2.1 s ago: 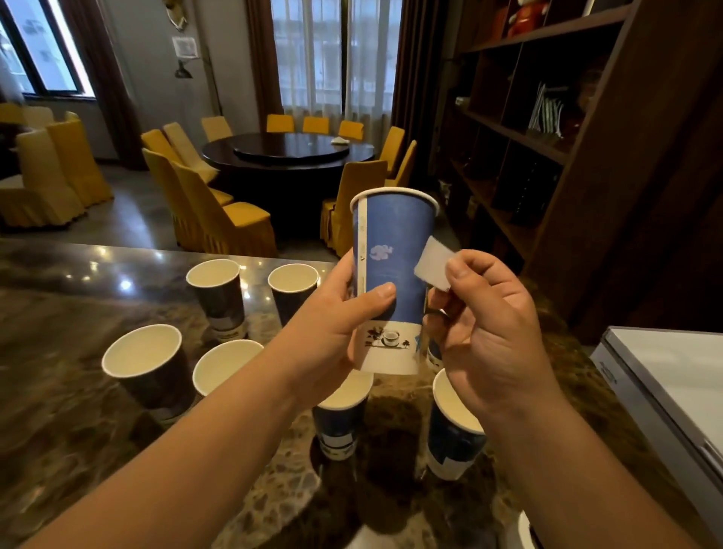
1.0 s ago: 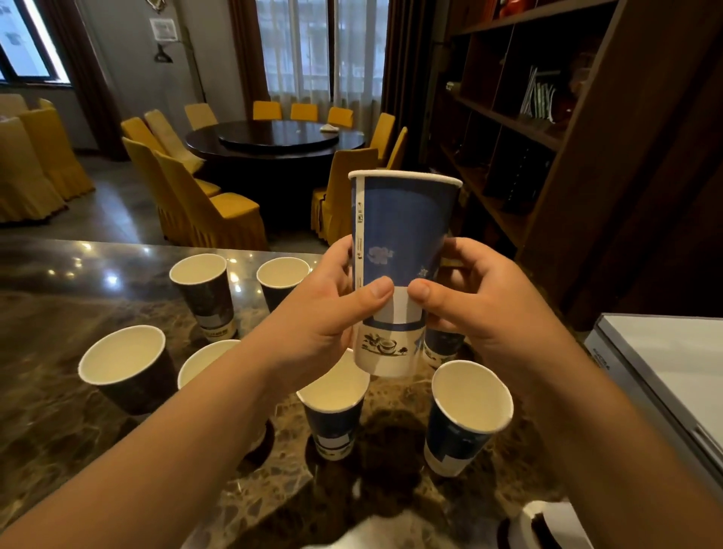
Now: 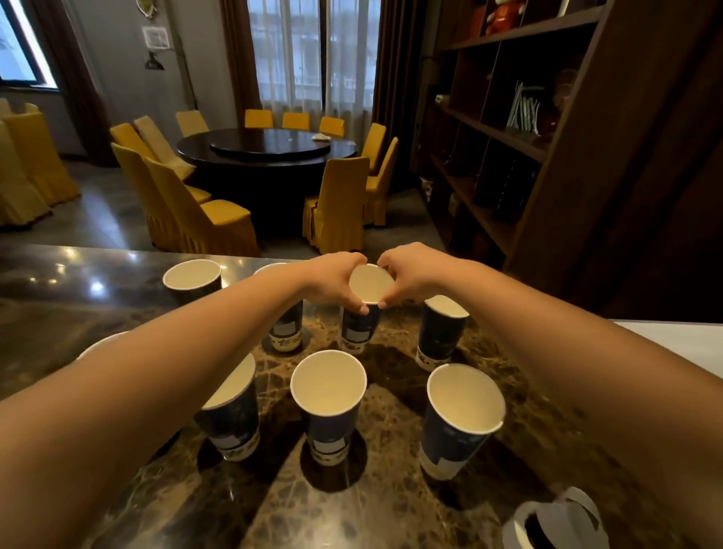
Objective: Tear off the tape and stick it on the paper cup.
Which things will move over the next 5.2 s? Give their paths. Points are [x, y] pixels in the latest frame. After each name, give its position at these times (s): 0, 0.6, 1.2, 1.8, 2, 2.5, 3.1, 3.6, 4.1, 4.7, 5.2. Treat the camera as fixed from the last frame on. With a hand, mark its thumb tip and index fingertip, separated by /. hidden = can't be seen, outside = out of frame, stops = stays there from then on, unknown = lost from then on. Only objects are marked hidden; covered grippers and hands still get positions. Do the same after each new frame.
blue paper cup: [361, 310] [366, 321] [400, 331] stops
white piece of tape: [357, 334] [364, 342] [369, 345] hidden hidden hidden hidden hidden hidden hidden hidden
white piece of tape: hidden hidden hidden hidden hidden hidden hidden [588, 540] [639, 491] [607, 524] outside
roll of white label tape: [554, 525] [554, 525] [554, 525] outside outside outside outside outside [591, 547] outside outside
left hand: [371, 307]/[368, 258] [372, 320]/[369, 275] [389, 303]/[382, 247] outside/[591, 517] outside/[605, 524] outside [604, 540]/[619, 544] [579, 536]/outside [545, 511]/[563, 528] [597, 516]/outside outside
right hand: [374, 306]/[379, 275] [369, 313]/[379, 293] [410, 323]/[412, 280] outside/[584, 539] outside [637, 541]/[647, 531] [597, 544]/[599, 534] [597, 543]/[588, 538] [639, 493]/[650, 509] [621, 522]/[617, 507] [666, 536]/[619, 498]

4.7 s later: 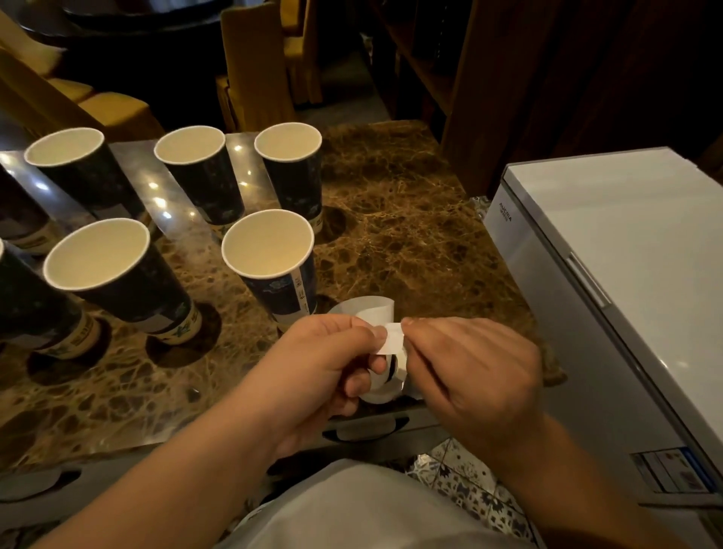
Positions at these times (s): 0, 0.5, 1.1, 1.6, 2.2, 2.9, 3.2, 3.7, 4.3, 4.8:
blue paper cup: [294, 172] [294, 172] [294, 172] [302, 177] [383, 65] [315, 51] [330, 58] [332, 76] [312, 0] [299, 153]
white piece of tape: [391, 338] [398, 355] [404, 273] [392, 300] outside [382, 74] [386, 90] [368, 115] [321, 70] [303, 184]
left hand: [383, 333]/[389, 359] [396, 353]/[393, 361] [316, 137]/[315, 92] [304, 179]/[308, 116] outside [315, 48]/[322, 46] [362, 49]/[333, 35] [366, 129]/[323, 51] outside [308, 143]/[291, 88]
right hand: [407, 334]/[408, 321] [413, 335]/[389, 310] [419, 275]/[410, 258] [399, 296]/[396, 289] outside [377, 66]/[374, 64] [384, 81]/[384, 74] [365, 99]/[389, 106] [318, 22]/outside [297, 132]/[317, 83]

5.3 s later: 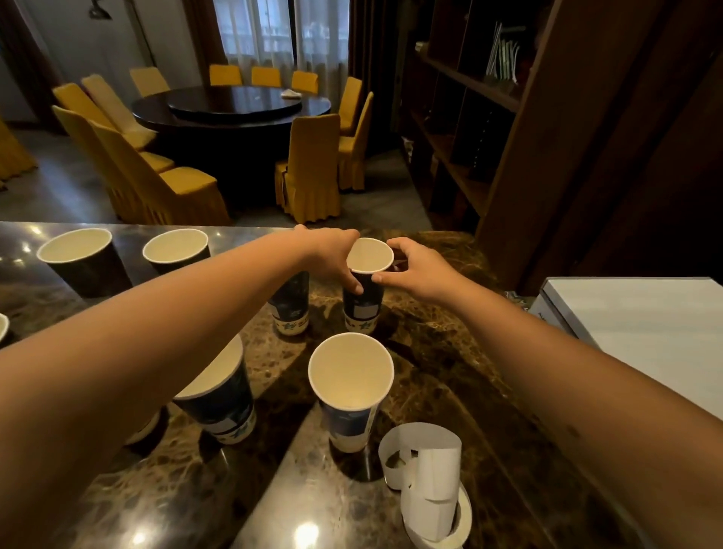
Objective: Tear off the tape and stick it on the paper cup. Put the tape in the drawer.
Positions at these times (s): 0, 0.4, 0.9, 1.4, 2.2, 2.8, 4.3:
roll of white label tape: [430, 492] [430, 492] [430, 492] [431, 502] outside outside outside
left hand: [366, 288]/[358, 238] [370, 276]/[357, 218] [371, 495]/[395, 424] outside/[447, 473] outside outside outside
right hand: [372, 277]/[386, 240] [379, 286]/[398, 237] [441, 487]/[427, 398] outside/[429, 466] outside/[366, 535] outside outside

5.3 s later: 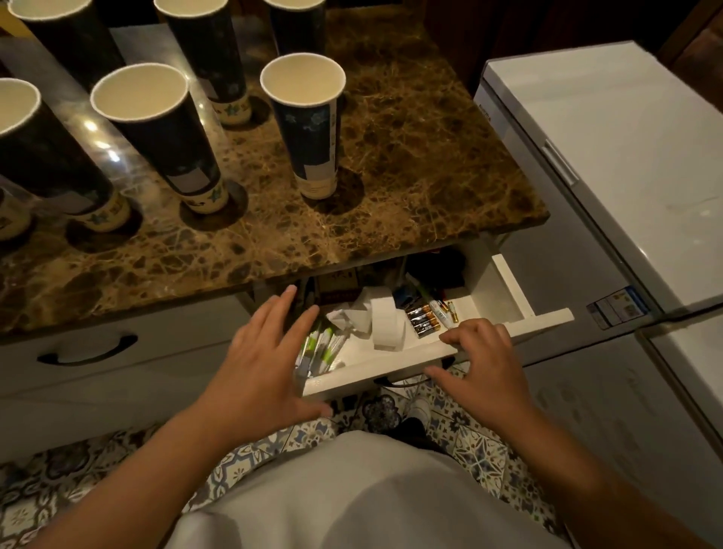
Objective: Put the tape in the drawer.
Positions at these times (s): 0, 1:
white drawer with black handle: [413, 360] [380, 280]
left hand: [336, 405]/[313, 297] [284, 298]/[266, 251]
right hand: [426, 369]/[440, 340] [413, 271]/[421, 229]

